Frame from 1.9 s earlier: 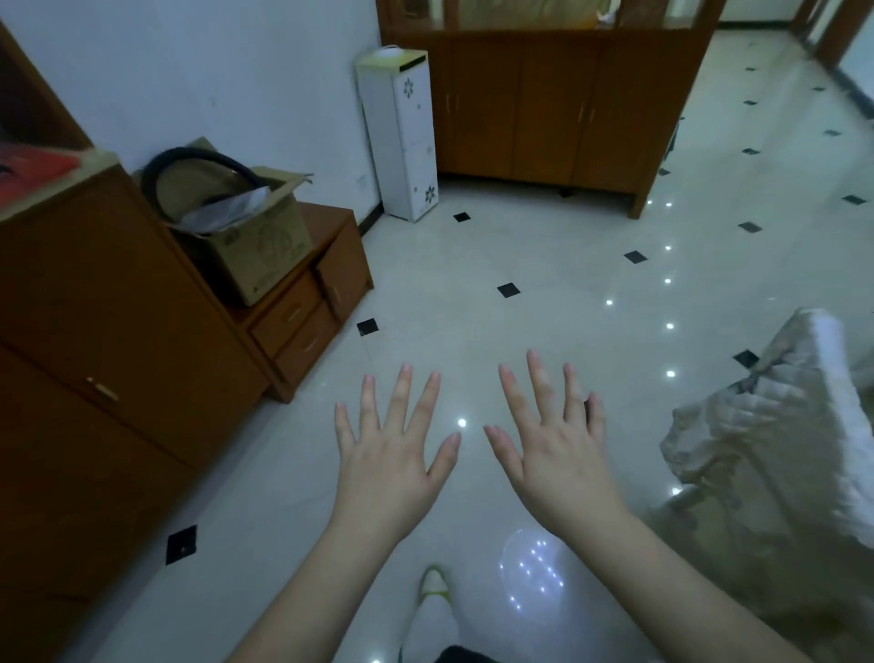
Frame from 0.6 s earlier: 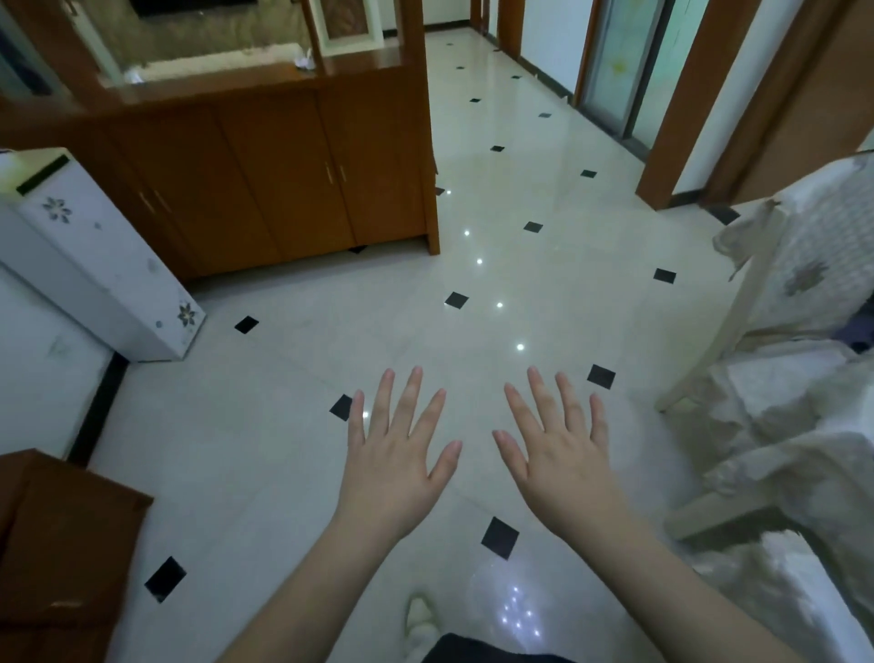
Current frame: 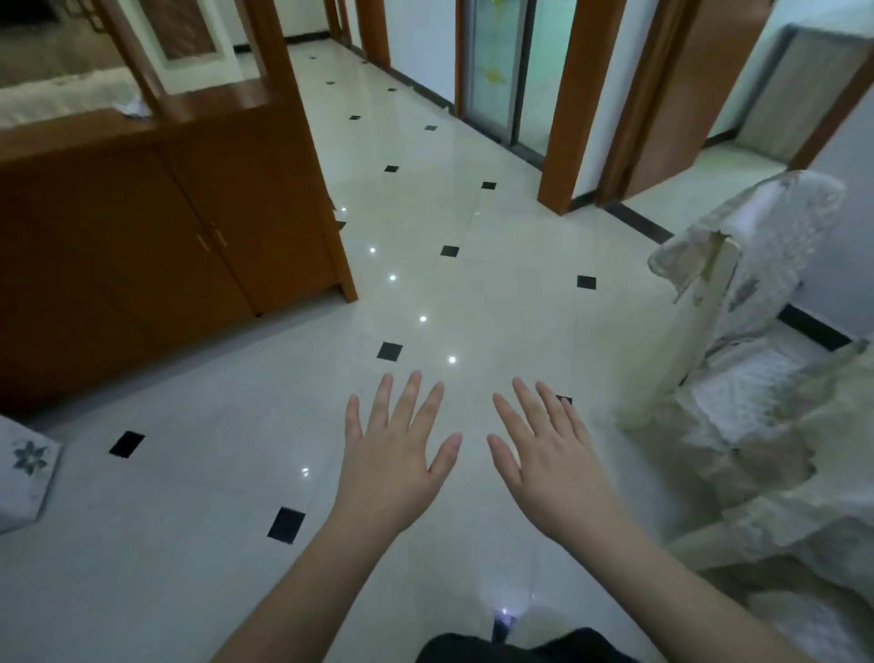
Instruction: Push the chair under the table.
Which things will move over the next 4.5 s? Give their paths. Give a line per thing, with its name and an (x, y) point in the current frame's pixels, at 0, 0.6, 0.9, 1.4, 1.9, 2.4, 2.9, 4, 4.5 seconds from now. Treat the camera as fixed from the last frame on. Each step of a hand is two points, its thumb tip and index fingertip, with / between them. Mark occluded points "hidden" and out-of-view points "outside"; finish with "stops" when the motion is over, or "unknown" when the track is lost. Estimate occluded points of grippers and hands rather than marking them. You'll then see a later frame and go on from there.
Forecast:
left hand: (457, 432)/(438, 378) (559, 229)/(549, 203) (562, 185)/(551, 172) (566, 124)/(563, 115) (655, 87)/(656, 81) (712, 72)/(718, 67) (780, 58)/(793, 59) outside outside
right hand: (495, 435)/(502, 403) (577, 232)/(578, 227) (574, 202)/(578, 204) (584, 125)/(594, 136) (672, 95)/(684, 98) (725, 87)/(744, 81) (782, 82)/(798, 92) outside outside

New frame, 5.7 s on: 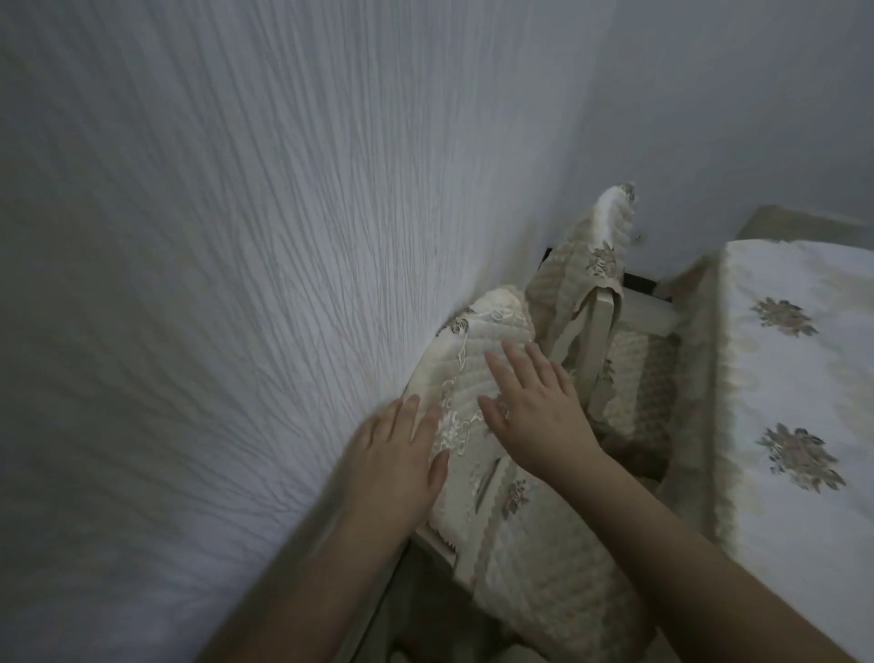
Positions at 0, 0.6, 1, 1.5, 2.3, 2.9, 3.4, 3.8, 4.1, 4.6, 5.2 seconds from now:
cream dining chair with quilted floral cover: (481, 444) (477, 440) (473, 440) (476, 442) (480, 442) (484, 447) (533, 455) (549, 456) (551, 456) (553, 461) (563, 465)
left hand: (442, 452)/(426, 418) (439, 461)/(419, 418) (424, 442)/(397, 399) (428, 432)/(401, 416) (428, 439)/(396, 432) (455, 451)/(425, 441) (531, 477)/(505, 446) (562, 483)/(528, 451) (569, 476)/(530, 462) (561, 465)/(538, 474) (588, 487)/(563, 495)
right hand: (483, 395)/(493, 351) (451, 338)/(452, 316) (451, 328)/(454, 327) (450, 351)/(454, 316) (450, 365)/(465, 300) (465, 377)/(471, 319) (539, 394)/(545, 341) (570, 398)/(572, 340) (573, 393)/(575, 334) (542, 368)/(604, 360) (554, 384)/(603, 371)

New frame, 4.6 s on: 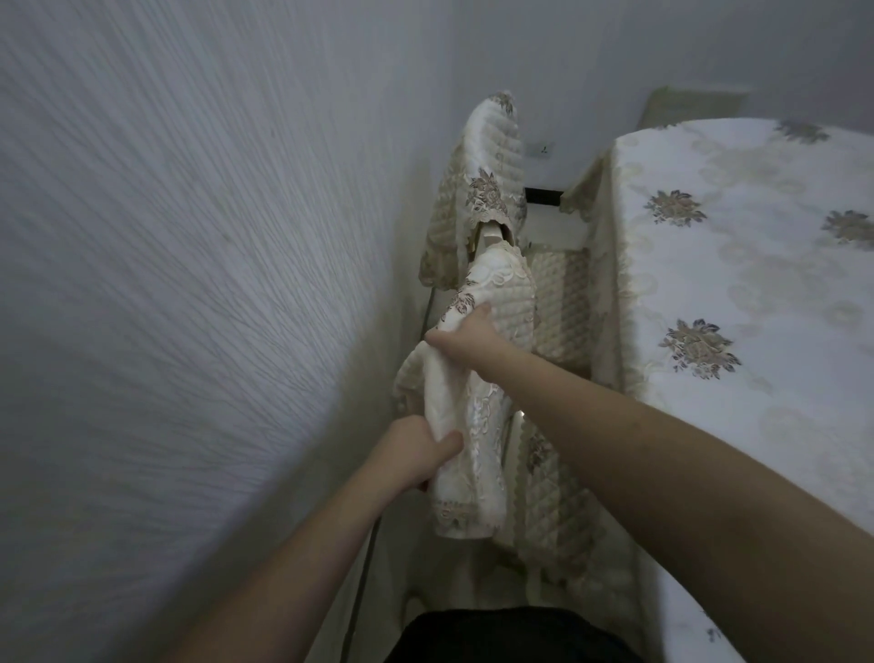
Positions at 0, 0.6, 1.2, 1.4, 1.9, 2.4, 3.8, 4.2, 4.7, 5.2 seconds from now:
cream dining chair with quilted floral cover: (481, 410) (475, 421) (488, 414) (483, 414) (478, 425) (482, 431) (477, 376) (483, 369) (487, 368) (482, 392)
left hand: (459, 434)/(439, 448) (488, 449)/(470, 461) (456, 428)/(446, 439) (449, 428)/(444, 430) (456, 437)/(447, 436) (467, 440)/(459, 438) (477, 218)/(472, 225) (500, 208)/(482, 235) (506, 237)/(493, 246) (503, 234)/(490, 263)
right hand: (425, 332)/(493, 304) (439, 347)/(494, 316) (421, 351)/(484, 310) (415, 350)/(479, 309) (412, 361)/(478, 314) (420, 363)/(484, 314) (484, 257)/(514, 247) (462, 280)/(514, 277) (462, 281)/(515, 278) (465, 297)/(508, 295)

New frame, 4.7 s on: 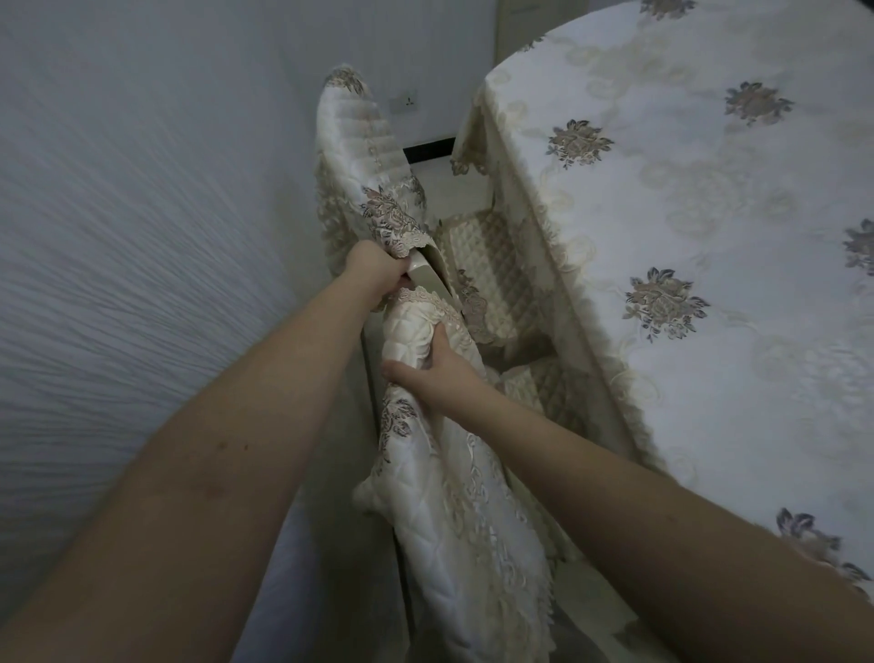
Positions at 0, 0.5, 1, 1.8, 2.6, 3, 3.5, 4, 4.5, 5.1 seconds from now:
cream dining chair with quilted floral cover: (462, 478) (464, 488) (451, 418) (446, 417) (440, 396) (443, 398) (441, 394) (443, 399) (454, 417) (454, 417)
left hand: (413, 261)/(402, 277) (409, 272)/(407, 302) (442, 331)/(431, 335) (453, 476)/(393, 427) (444, 521)/(401, 501) (453, 530)/(402, 506) (449, 524)/(395, 492) (461, 548)/(372, 497) outside/(803, 623) outside
right hand: (384, 361)/(444, 316) (396, 395)/(446, 351) (385, 520)/(445, 419) outside/(514, 582) outside/(487, 584) outside/(492, 589) outside/(495, 591) outside/(517, 613) outside outside

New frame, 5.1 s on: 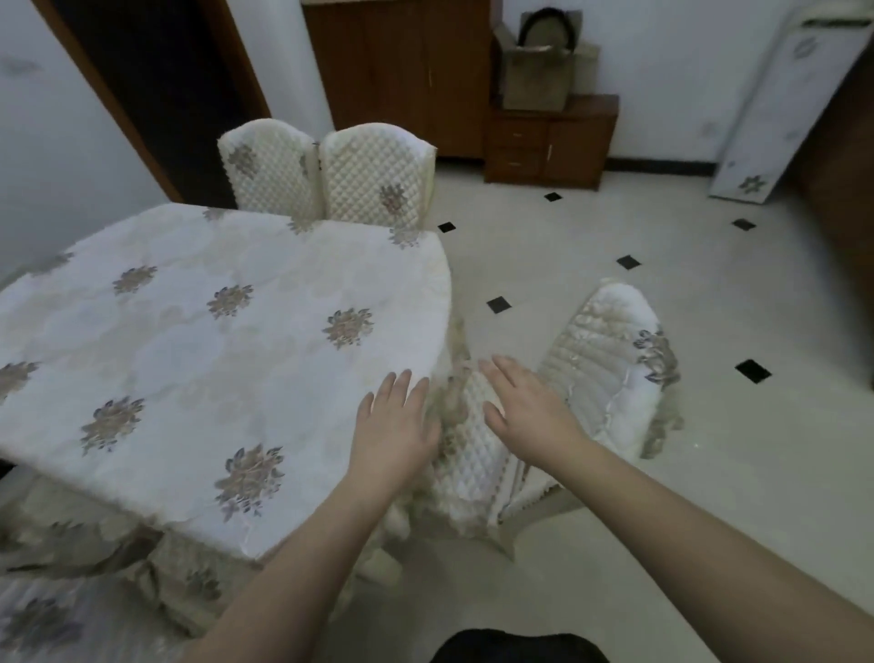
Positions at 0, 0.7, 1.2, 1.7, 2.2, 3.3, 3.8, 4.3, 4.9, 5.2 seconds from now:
cream dining chair with quilted floral cover: (580, 403) (580, 403) (580, 403) (580, 403) (580, 403) (568, 421) (565, 428) stops
left hand: (433, 412)/(422, 374) (608, 368)/(601, 336) (645, 370)/(609, 347) (615, 385)/(584, 363) (604, 381)/(557, 381) (631, 443)/(607, 451) (627, 452)/(603, 457) (625, 450)/(599, 451) (618, 453)/(593, 454) (617, 445)/(593, 448)
right hand: (487, 398)/(482, 357) (675, 367)/(683, 343) (737, 356)/(736, 321) (678, 323)/(662, 289) (635, 325)/(602, 284) (640, 334)/(616, 320) (642, 338)/(616, 322) (635, 338)/(613, 323) stops

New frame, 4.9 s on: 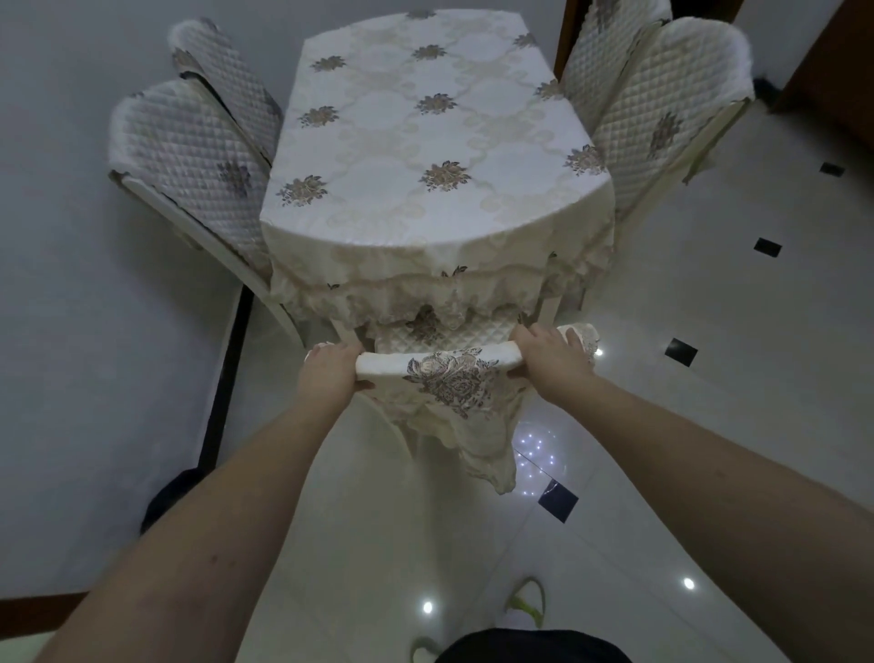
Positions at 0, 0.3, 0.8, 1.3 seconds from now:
left hand: (373, 385)/(360, 361) (378, 382)/(365, 360) (378, 393)/(361, 365) (404, 412)/(379, 351)
right hand: (507, 370)/(515, 342) (509, 368)/(517, 340) (513, 372)/(523, 325) (493, 386)/(504, 339)

